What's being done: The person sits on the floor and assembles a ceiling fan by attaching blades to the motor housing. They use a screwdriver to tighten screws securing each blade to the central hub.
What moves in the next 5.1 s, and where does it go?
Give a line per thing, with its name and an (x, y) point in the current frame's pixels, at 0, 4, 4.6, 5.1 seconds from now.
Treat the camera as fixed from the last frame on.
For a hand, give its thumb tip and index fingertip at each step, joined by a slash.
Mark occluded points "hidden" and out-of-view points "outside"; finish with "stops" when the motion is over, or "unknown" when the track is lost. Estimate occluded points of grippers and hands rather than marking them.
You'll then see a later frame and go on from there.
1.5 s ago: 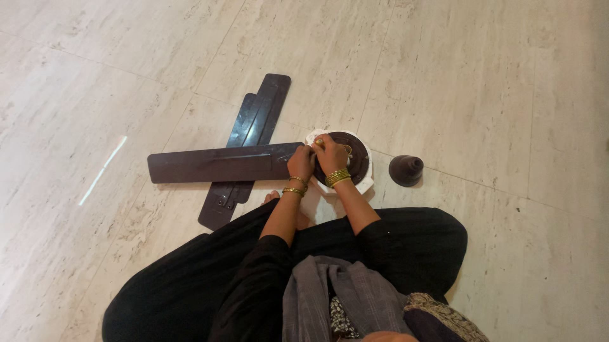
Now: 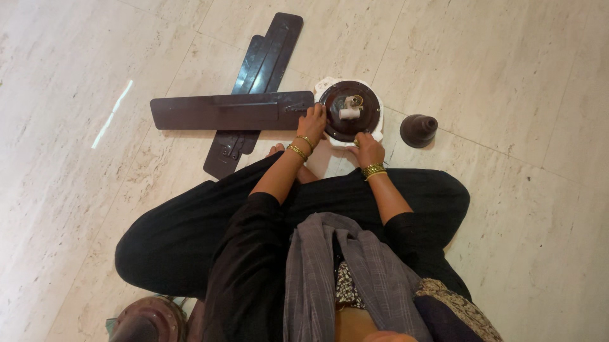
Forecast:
dark brown fan blade: (233, 111) (234, 97) stops
yellow-handled screwdriver: (357, 142) (355, 118) (322, 147) (342, 149)
left hand: (322, 138)/(323, 105) (326, 338)/(333, 330) (299, 140)/(284, 140) (368, 143)/(371, 127)
right hand: (347, 148)/(358, 142) (346, 128)/(357, 117) (325, 157)/(324, 153) (345, 159)/(346, 151)

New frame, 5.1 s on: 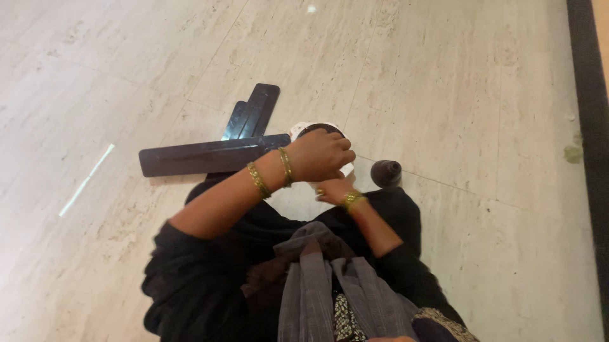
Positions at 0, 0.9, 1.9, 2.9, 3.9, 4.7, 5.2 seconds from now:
round brown fan motor housing: (322, 131) (322, 131) (322, 131) (322, 131) (322, 131) (333, 144) (333, 151)
dark brown fan blade: (211, 157) (211, 157) (211, 157) (211, 157) (211, 157) (218, 155) (224, 137)
yellow-handled screwdriver: (319, 193) hidden (313, 189) (317, 195) (356, 163) hidden hidden
left hand: (340, 178)/(341, 164) (204, 214)/(194, 193) (275, 189)/(268, 183) (274, 177)/(271, 172) (276, 175)/(266, 172) stops
right hand: (323, 202)/(323, 195) (343, 198)/(344, 195) (312, 191)/(314, 188) (316, 201)/(318, 198) (351, 160)/(355, 155) (335, 180)/(339, 173) (329, 189)/(330, 182)

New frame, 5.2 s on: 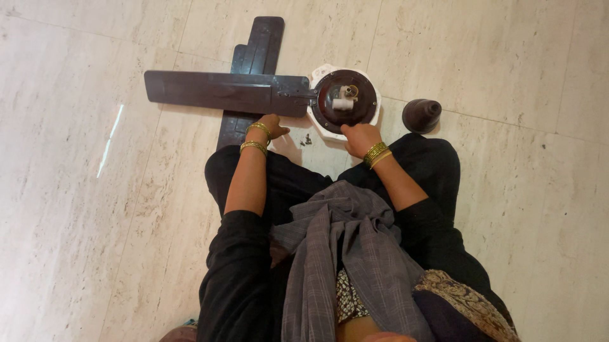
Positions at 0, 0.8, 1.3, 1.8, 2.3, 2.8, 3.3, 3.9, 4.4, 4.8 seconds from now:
round brown fan motor housing: (344, 101) (343, 100) (336, 95) (335, 87) (347, 87) (361, 94) stops
dark brown fan blade: (226, 92) (244, 42) (283, 11) (330, 8) (352, 7) outside stops
yellow-handled screwdriver: hidden (321, 134) (303, 107) (284, 79) (301, 74) (329, 92) (355, 146) (348, 141) stops
left hand: (289, 131)/(277, 125) (323, 107)/(317, 102) (278, 79)/(281, 79) (281, 82)/(290, 82) (296, 83)/(297, 82) (304, 103)/(295, 95) (300, 127)/(303, 122) (307, 143)/(310, 138) (320, 138)/(323, 134) (305, 138)/(302, 128)
right hand: (347, 142)/(348, 134) (320, 132)/(324, 125) (295, 106)/(299, 110) (283, 79)/(298, 78) (296, 81)/(319, 80) (321, 93)/(326, 90) (348, 151)/(354, 147) (344, 147)/(349, 143) stops

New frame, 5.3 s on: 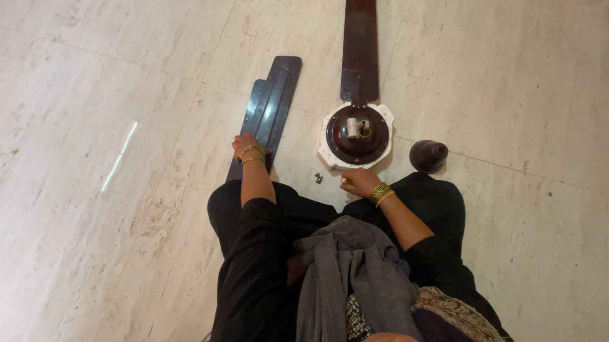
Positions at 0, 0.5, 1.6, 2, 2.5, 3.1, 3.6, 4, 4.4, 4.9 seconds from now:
dark brown fan blade: (270, 122) (273, 122) (270, 124) (269, 117) (270, 116) (273, 117) (271, 120) (271, 118) (253, 65) (151, 131)
left hand: (271, 152)/(244, 134) (274, 150)/(244, 138) (283, 152)/(251, 119) (273, 145)/(238, 124) (266, 142)/(243, 134) (263, 141)/(241, 132) (262, 141)/(241, 135) (259, 134)/(246, 131) (239, 100)/(233, 101) (220, 116)/(216, 113)

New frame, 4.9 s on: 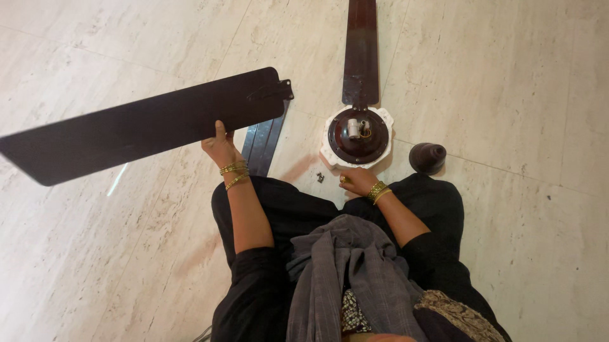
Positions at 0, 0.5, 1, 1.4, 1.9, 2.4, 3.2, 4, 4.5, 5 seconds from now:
round brown fan motor housing: (358, 135) (358, 135) (358, 135) (358, 135) (358, 135) (357, 137) (357, 135) (355, 136) (360, 142) (358, 157)
dark brown fan blade: (362, 50) (362, 50) (362, 50) (362, 50) (362, 50) (348, 76) (378, 72) (404, 64) (405, 73) (391, 94)
dark brown fan blade: (147, 125) (238, 139) (222, 151) (219, 149) (223, 149) (226, 147) (220, 159) (222, 160) (213, 158) (223, 155)
yellow-handled screwdriver: (344, 179) (347, 174) (389, 148) (344, 159) (341, 152) (331, 144) (318, 133) (324, 119) (327, 127) (328, 147)
left hand: (219, 119)/(215, 116) (254, 142)/(257, 139) (256, 149)/(258, 147) (256, 148)/(257, 147) (258, 148)/(258, 147) (259, 147)/(260, 145) (254, 151)/(254, 149) (253, 153)/(253, 151) (252, 150)/(251, 148) (259, 148)/(253, 147)
right hand: (341, 187)/(347, 183) (343, 181)/(348, 176) (386, 142)/(391, 142) (346, 162)/(350, 155) (344, 152)/(347, 148) (339, 159)/(334, 156) (320, 132)/(319, 126) (326, 133)/(333, 111) (329, 141)/(341, 120) (328, 154)/(329, 142)

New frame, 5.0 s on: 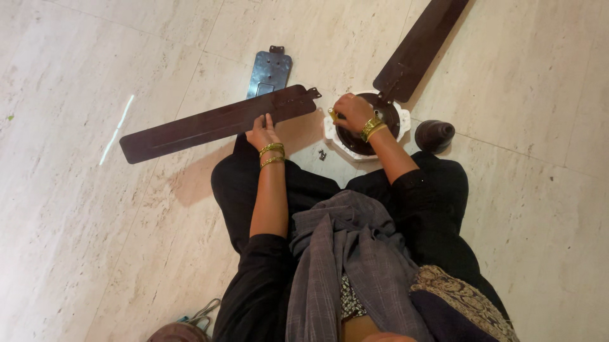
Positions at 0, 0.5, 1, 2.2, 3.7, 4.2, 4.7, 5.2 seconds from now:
dark brown fan blade: (222, 123) (218, 119) (227, 109) (214, 107) (214, 103) (219, 107) (224, 109) (225, 108)
yellow-handled screwdriver: (334, 116) (329, 174) stops
small metal screw: hidden hidden hidden (315, 151) (324, 143) (313, 164) (333, 141) (329, 147)
left hand: (260, 116)/(254, 114) (246, 116)/(242, 116) (247, 117)/(249, 117) (256, 121)/(260, 119) (255, 120)/(259, 116) (259, 122)/(264, 117) (263, 124)/(266, 119) (265, 124)/(268, 119)
right hand: (333, 123)/(334, 110) (341, 170)/(335, 168) (329, 150)/(326, 140) (320, 162)/(313, 155) (328, 146)/(327, 143) (314, 166)/(315, 167) (339, 146)/(333, 145) (331, 150)/(329, 148)

